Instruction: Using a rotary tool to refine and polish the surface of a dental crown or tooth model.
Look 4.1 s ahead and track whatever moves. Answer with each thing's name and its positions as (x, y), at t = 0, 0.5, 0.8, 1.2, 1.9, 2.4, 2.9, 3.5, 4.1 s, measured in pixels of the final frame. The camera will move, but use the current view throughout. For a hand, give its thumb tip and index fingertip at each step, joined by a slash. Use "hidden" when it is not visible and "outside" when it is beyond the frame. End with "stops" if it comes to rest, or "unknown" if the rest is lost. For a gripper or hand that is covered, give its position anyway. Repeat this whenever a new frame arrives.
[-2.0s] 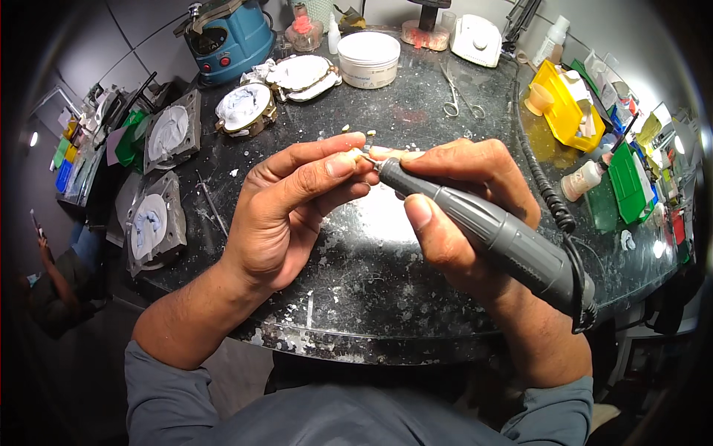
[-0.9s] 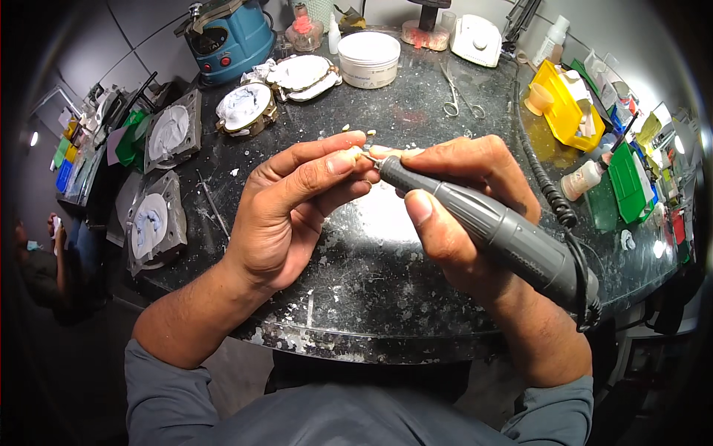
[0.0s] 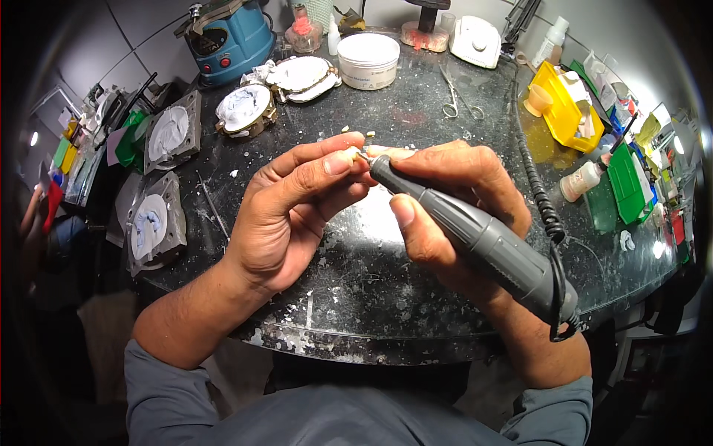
left hand: (326, 158)/(351, 136) (326, 156)/(352, 134) (328, 160)/(349, 139) (326, 158)/(351, 136) (337, 166)/(344, 138) (336, 167)/(345, 143) (334, 165)/(346, 141) (322, 153)/(348, 139) (321, 141)/(347, 130)
right hand: (396, 202)/(405, 153) (418, 204)/(425, 160) (414, 204)/(421, 158) (409, 203)/(416, 155) (412, 211)/(422, 161) (407, 206)/(415, 160) (411, 208)/(419, 161) (412, 204)/(420, 156) (412, 202)/(421, 154)

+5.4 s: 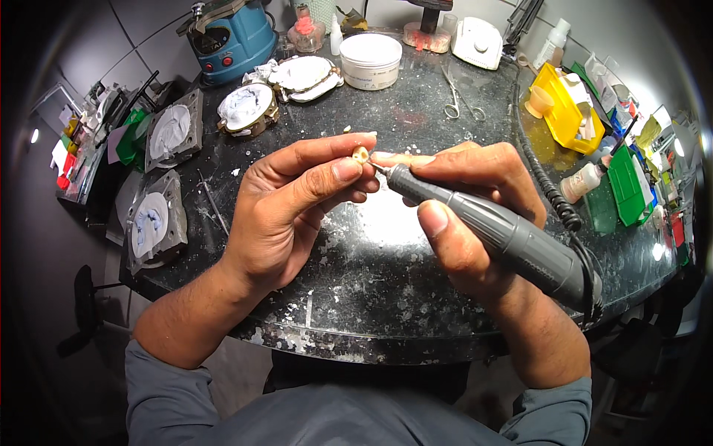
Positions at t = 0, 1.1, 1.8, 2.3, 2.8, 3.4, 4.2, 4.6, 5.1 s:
left hand: (336, 163)/(361, 137) (339, 168)/(359, 144) (341, 170)/(360, 144) (344, 172)/(360, 144) (343, 165)/(363, 140) (342, 169)/(361, 144) (342, 165)/(361, 141) (343, 164)/(363, 139) (352, 173)/(357, 141)
right hand: (429, 204)/(437, 159) (423, 208)/(429, 163) (424, 204)/(427, 164) (409, 203)/(420, 165) (421, 205)/(428, 164) (413, 205)/(421, 166) (416, 204)/(424, 164) (411, 201)/(419, 160) (418, 210)/(425, 167)

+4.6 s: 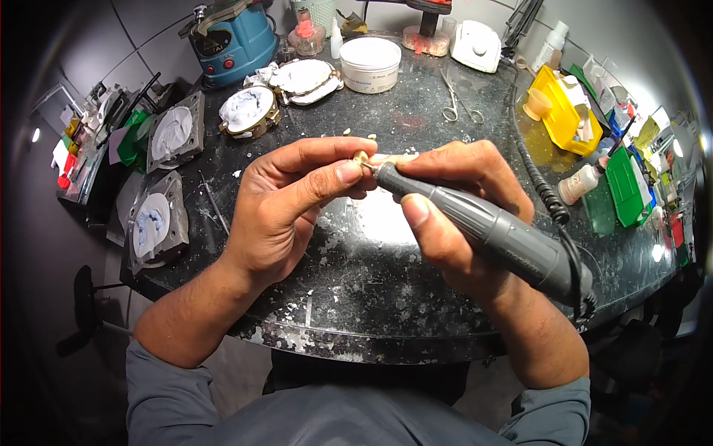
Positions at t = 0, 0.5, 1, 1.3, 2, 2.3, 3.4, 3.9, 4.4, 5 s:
gray rotary handpiece: (488, 227) (497, 236) (489, 241) (485, 244) (501, 221) (497, 224) (498, 233) (496, 235) (485, 244) (497, 200)
small ivory dental crown: (361, 158) (361, 160) (360, 161) (361, 159) (363, 154) (363, 157) (361, 161) (354, 158) (361, 163) (318, 165)
left hand: (343, 166)/(362, 142) (352, 174)/(357, 143) (353, 179)/(355, 146) unknown
right hand: (410, 202)/(417, 162) (416, 211)/(423, 169) (407, 210)/(421, 173) (409, 211)/(416, 174) (423, 197)/(429, 157) (418, 202)/(425, 160) (428, 211)/(431, 166) (421, 209)/(426, 167) (404, 212)/(415, 169) (422, 159)/(432, 132)

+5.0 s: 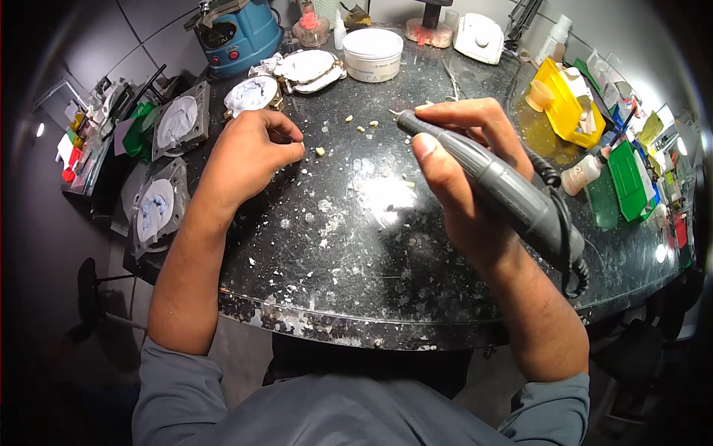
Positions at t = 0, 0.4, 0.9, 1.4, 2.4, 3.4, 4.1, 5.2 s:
gray rotary handpiece: (495, 181) (500, 156) (487, 150) (485, 157) (473, 228) (503, 217) stops
small ivory dental crown: (349, 118) (349, 118) hidden hidden hidden (374, 127) (373, 130) (372, 134)
left hand: (297, 142)/(290, 135) (341, 100)/(327, 106) (369, 120)/(363, 113) (375, 107)/(385, 91) (335, 129)/(346, 105) (338, 115)/(368, 105) (343, 122)/(368, 109) (345, 126)/(368, 115)
right hand: (420, 140)/(429, 114) (435, 115)/(449, 97) (432, 113)/(450, 97) (431, 118)/(452, 97) (405, 173)/(421, 127) (429, 188)/(460, 137) (433, 177)/(452, 136) (433, 175)/(453, 139)

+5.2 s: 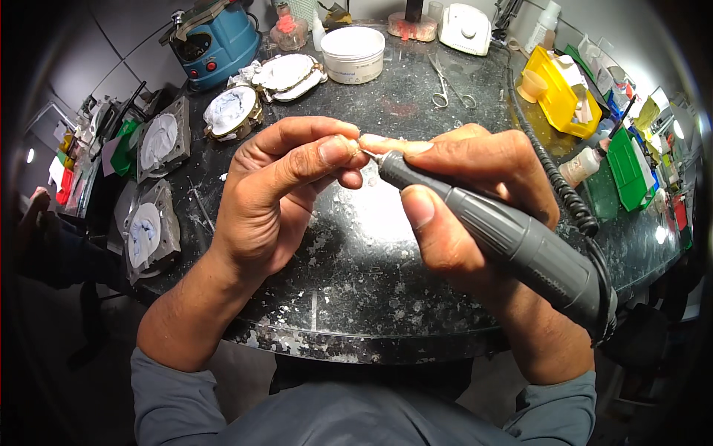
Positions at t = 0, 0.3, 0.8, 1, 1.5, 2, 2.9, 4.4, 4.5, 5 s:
gray rotary handpiece: (501, 233) (505, 228) (504, 228) (503, 233) (503, 231) (502, 231) (504, 228) (487, 227) (488, 228) (507, 218)
left hand: (320, 142)/(346, 127) (318, 142)/(344, 127) (319, 144)/(343, 125) (319, 144)/(342, 125) (321, 142)/(345, 124) (321, 139)/(346, 121) (330, 139)/(352, 120) (341, 137)/(357, 116) (341, 136)/(356, 116) (364, 137)/(383, 124)
right hand: (420, 191)/(440, 151) (419, 189)/(440, 149) (414, 193)/(435, 147) (415, 196)/(433, 150) (411, 194)/(432, 144) (414, 193)/(431, 145) (421, 187)/(442, 141) (398, 194)/(416, 144) (399, 193)/(415, 144) (438, 178)/(438, 131)

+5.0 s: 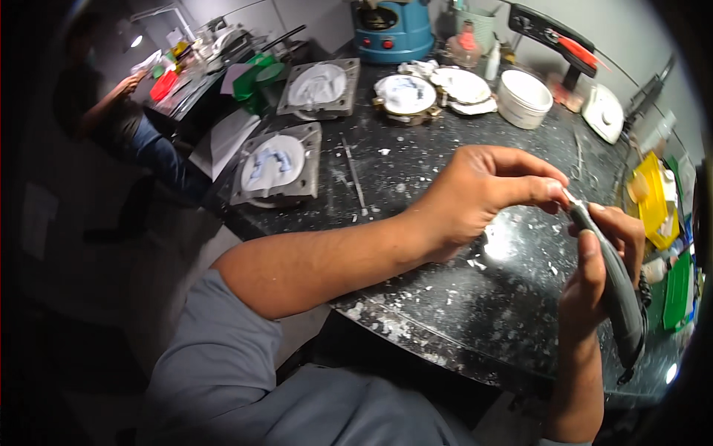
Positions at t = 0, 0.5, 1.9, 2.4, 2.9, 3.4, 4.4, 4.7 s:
left hand: (550, 185)/(557, 179) (537, 166)/(549, 159) (527, 172)/(543, 164) (531, 176)/(549, 167) (530, 180)/(550, 170) (534, 182)/(552, 170) (536, 194)/(531, 104) (537, 193)/(534, 110)
right hand: (588, 236)/(592, 203) (592, 232)/(602, 203) (573, 236)/(595, 211) (574, 237)/(597, 214) (574, 239)/(596, 210) (573, 232)/(596, 208) (576, 234)/(597, 214) (583, 241)/(600, 216)

